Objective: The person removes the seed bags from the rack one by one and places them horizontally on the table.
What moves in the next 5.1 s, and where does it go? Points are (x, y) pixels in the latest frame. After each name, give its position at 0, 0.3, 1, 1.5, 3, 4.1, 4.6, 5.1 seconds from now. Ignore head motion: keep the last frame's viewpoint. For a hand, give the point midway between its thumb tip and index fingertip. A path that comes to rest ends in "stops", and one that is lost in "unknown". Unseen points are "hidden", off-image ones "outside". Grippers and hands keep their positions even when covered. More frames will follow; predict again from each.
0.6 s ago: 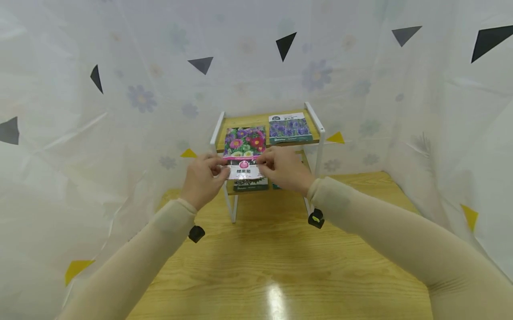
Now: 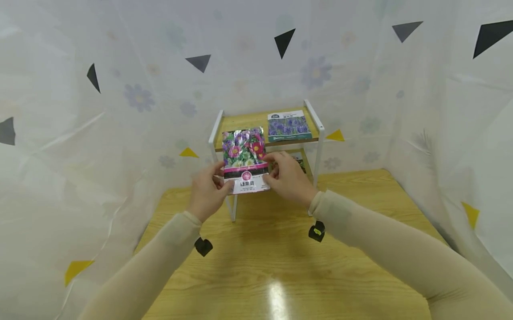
pink aster flower seed packet: (245, 160) (245, 170) (234, 211) (234, 234) (227, 251) (226, 251) stops
left hand: (231, 171) (230, 182) (221, 223) (221, 244) (213, 262) (212, 262) (211, 260) (210, 253)
right hand: (265, 168) (266, 172) (252, 212) (251, 230) (242, 249) stops

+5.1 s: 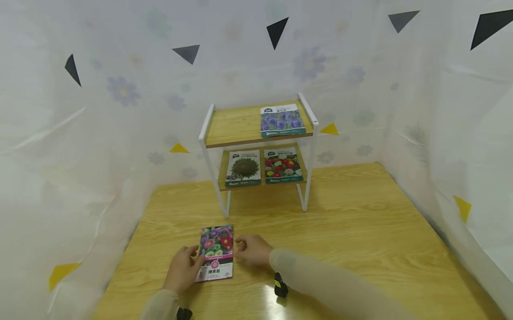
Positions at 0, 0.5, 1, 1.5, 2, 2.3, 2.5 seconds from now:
left hand: (203, 252) (206, 243) (211, 224) (218, 196) (229, 172) (237, 156) (244, 145)
right hand: (236, 249) (252, 238) (272, 213) (286, 191) (298, 160) (299, 142) (299, 128)

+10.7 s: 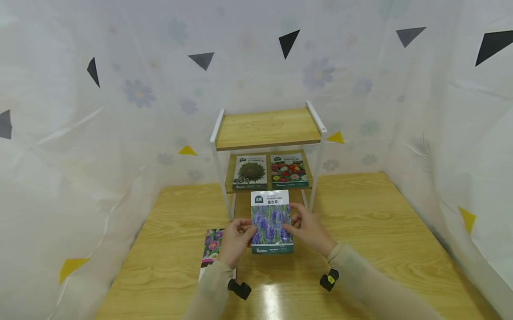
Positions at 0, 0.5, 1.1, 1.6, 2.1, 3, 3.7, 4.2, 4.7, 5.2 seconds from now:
purple lavender seed packet: (272, 222) (270, 231) (267, 242) (267, 249) (263, 251) stops
left hand: (256, 224) (256, 233) (253, 243) (254, 250) (251, 254) (247, 253) (246, 253) (245, 251) (244, 222) (242, 201)
right hand: (288, 216) (286, 225) (281, 233) (280, 239) (275, 241) (273, 240) (273, 241) (274, 239) (270, 223) (267, 197)

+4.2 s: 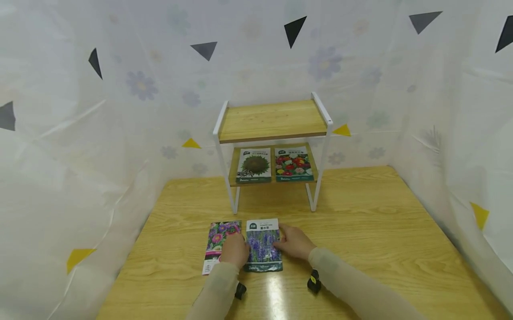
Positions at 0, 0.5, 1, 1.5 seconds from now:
left hand: (248, 245) (248, 216) (246, 196) (251, 180)
right hand: (278, 234) (274, 217) (271, 192) (270, 173)

